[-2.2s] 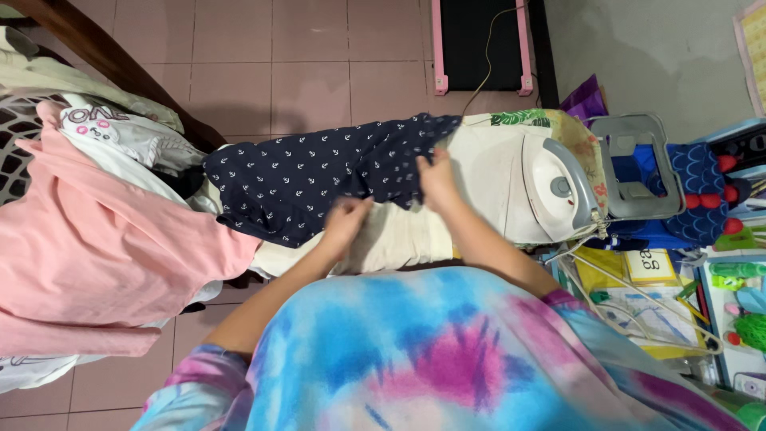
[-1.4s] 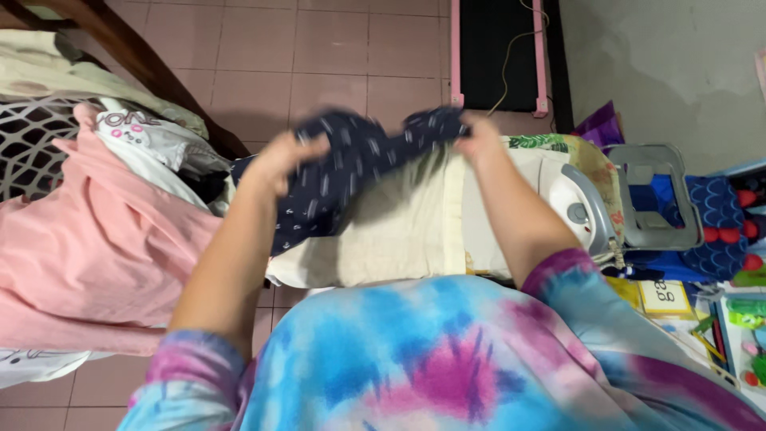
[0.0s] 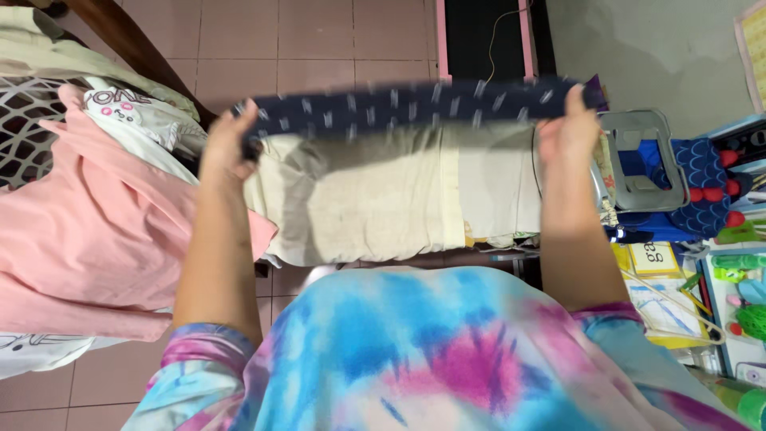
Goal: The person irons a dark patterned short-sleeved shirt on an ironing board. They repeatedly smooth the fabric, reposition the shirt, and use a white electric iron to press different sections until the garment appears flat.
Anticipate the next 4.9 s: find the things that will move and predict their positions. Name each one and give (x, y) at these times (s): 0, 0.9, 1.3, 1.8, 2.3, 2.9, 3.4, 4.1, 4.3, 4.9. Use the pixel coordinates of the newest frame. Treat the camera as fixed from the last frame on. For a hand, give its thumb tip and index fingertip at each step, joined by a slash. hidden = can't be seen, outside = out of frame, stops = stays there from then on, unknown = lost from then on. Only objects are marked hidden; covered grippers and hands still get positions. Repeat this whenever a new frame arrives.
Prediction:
navy anchor-print shirt: (407, 105) (384, 178) stops
white and grey electric iron: hidden (559, 179) (471, 114) (439, 141) (456, 182) (459, 210) (414, 193) (405, 227) (437, 217) (454, 161)
left hand: (254, 114)/(255, 116) (369, 241)/(364, 205) (381, 248)/(380, 213) (369, 246)/(375, 214) (364, 247)/(369, 216) (351, 247)/(358, 215) (329, 244)/(339, 220) (321, 214)/(325, 200) (370, 208)/(370, 187) (387, 222)/(373, 189)
right hand: (567, 100)/(562, 94) (553, 156)/(585, 153) (469, 109)/(490, 93) (428, 147)/(444, 128) (448, 190)/(462, 171) (450, 215)/(464, 196) (398, 195)/(417, 179) (396, 240)/(407, 214) (429, 221)/(442, 201) (440, 157)/(460, 146)

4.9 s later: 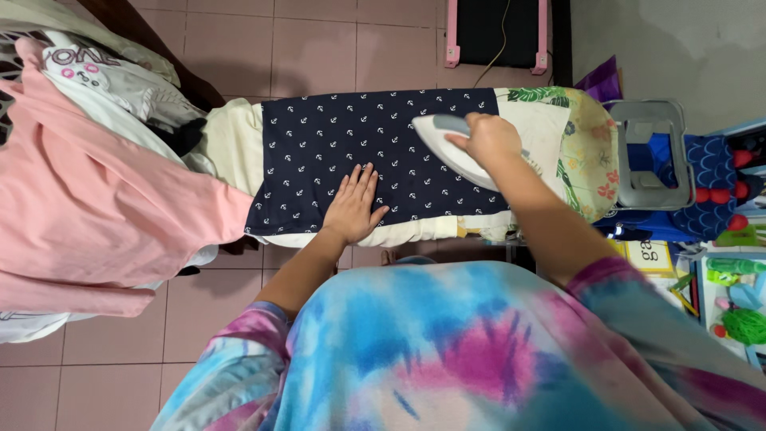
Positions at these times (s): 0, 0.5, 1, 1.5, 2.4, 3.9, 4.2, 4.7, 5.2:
navy anchor-print shirt: (381, 158) (381, 158) (387, 160) (392, 157) (379, 178) (387, 170) stops
white and grey electric iron: (461, 146) (515, 144) (581, 154) (581, 154) (581, 154) (435, 121) (439, 151) (456, 216) (502, 133)
left hand: (386, 207)/(372, 171) (361, 193)/(334, 166) (287, 160)/(261, 148) (275, 168)/(261, 187) (290, 225)/(273, 197) (360, 221)/(339, 183) (356, 220)/(338, 184) (370, 180)/(351, 154) (412, 207)/(397, 168)
right hand: (446, 141)/(469, 130) (507, 143)/(529, 128) (499, 142)/(509, 137) (517, 159)/(527, 146) (474, 198)/(481, 194) (425, 116)/(452, 105) (430, 155)/(451, 136) (451, 219)/(471, 203) (491, 120)/(519, 123)

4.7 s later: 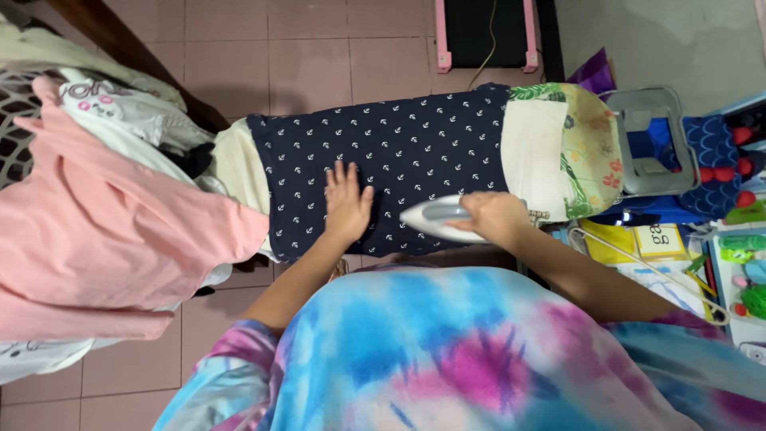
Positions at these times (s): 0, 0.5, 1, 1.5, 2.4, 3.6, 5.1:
white and grey electric iron: (455, 218) (493, 135) (405, 158) (317, 166) (458, 175) (568, 149) (480, 185)
left hand: (369, 189)/(348, 165) (411, 213)/(393, 176) (298, 200)/(269, 185) (274, 212)/(269, 220) (360, 207)/(333, 175) (276, 204)/(242, 194) (351, 218)/(324, 186)
right hand: (450, 221)/(468, 205) (482, 123)/(509, 124) (395, 163)/(415, 145) (301, 172)/(320, 152) (453, 168)/(475, 159) (504, 173)/(499, 169) (483, 172)/(507, 162)

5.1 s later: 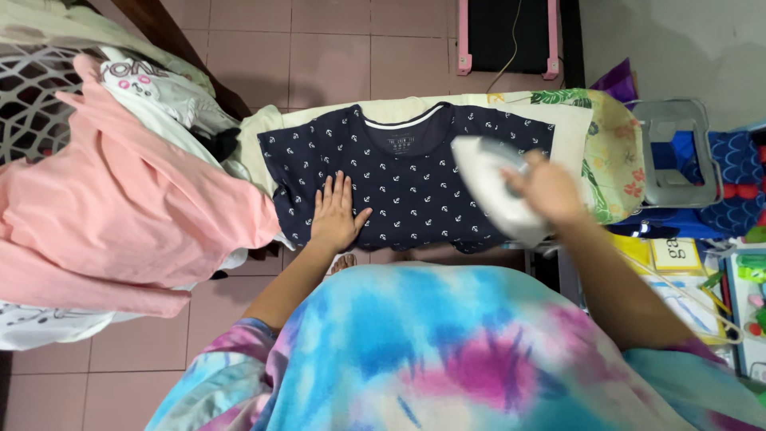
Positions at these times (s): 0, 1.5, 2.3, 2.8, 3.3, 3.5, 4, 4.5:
white and grey electric iron: (503, 186) (473, 144) (422, 197) (366, 148) (336, 123) (358, 147) (424, 177) (419, 168)
left hand: (370, 210)/(345, 176) (373, 214)/(353, 175) (330, 135)/(315, 112) (312, 134)/(302, 132) (307, 140)/(299, 134) (306, 138)/(297, 123) (343, 155)/(341, 132) (373, 194)/(352, 160)
right hand: (508, 172)/(532, 164) (470, 128)/(490, 128) (419, 195)/(434, 183) (360, 144)/(379, 138) (328, 117)/(346, 110) (351, 141)/(369, 133) (423, 172)/(439, 165) (414, 161)/(431, 151)

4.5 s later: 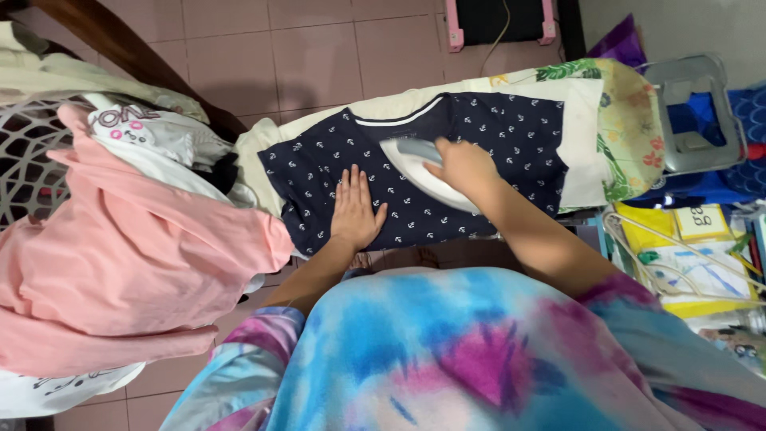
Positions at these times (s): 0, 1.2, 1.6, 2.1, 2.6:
navy anchor-print shirt: (413, 175) (413, 175) (413, 175) (413, 175) (410, 191)
white and grey electric iron: (431, 171) (500, 200) (580, 139) (588, 147) (588, 147)
left hand: (386, 204)/(360, 171) (418, 186)/(385, 155) (462, 209)/(450, 171) (393, 163)/(374, 133) (323, 165)/(312, 160)
right hand: (426, 166)/(441, 152) (500, 189)/(520, 183) (580, 125)/(607, 127) (527, 123)/(552, 103) (474, 135)/(479, 128)

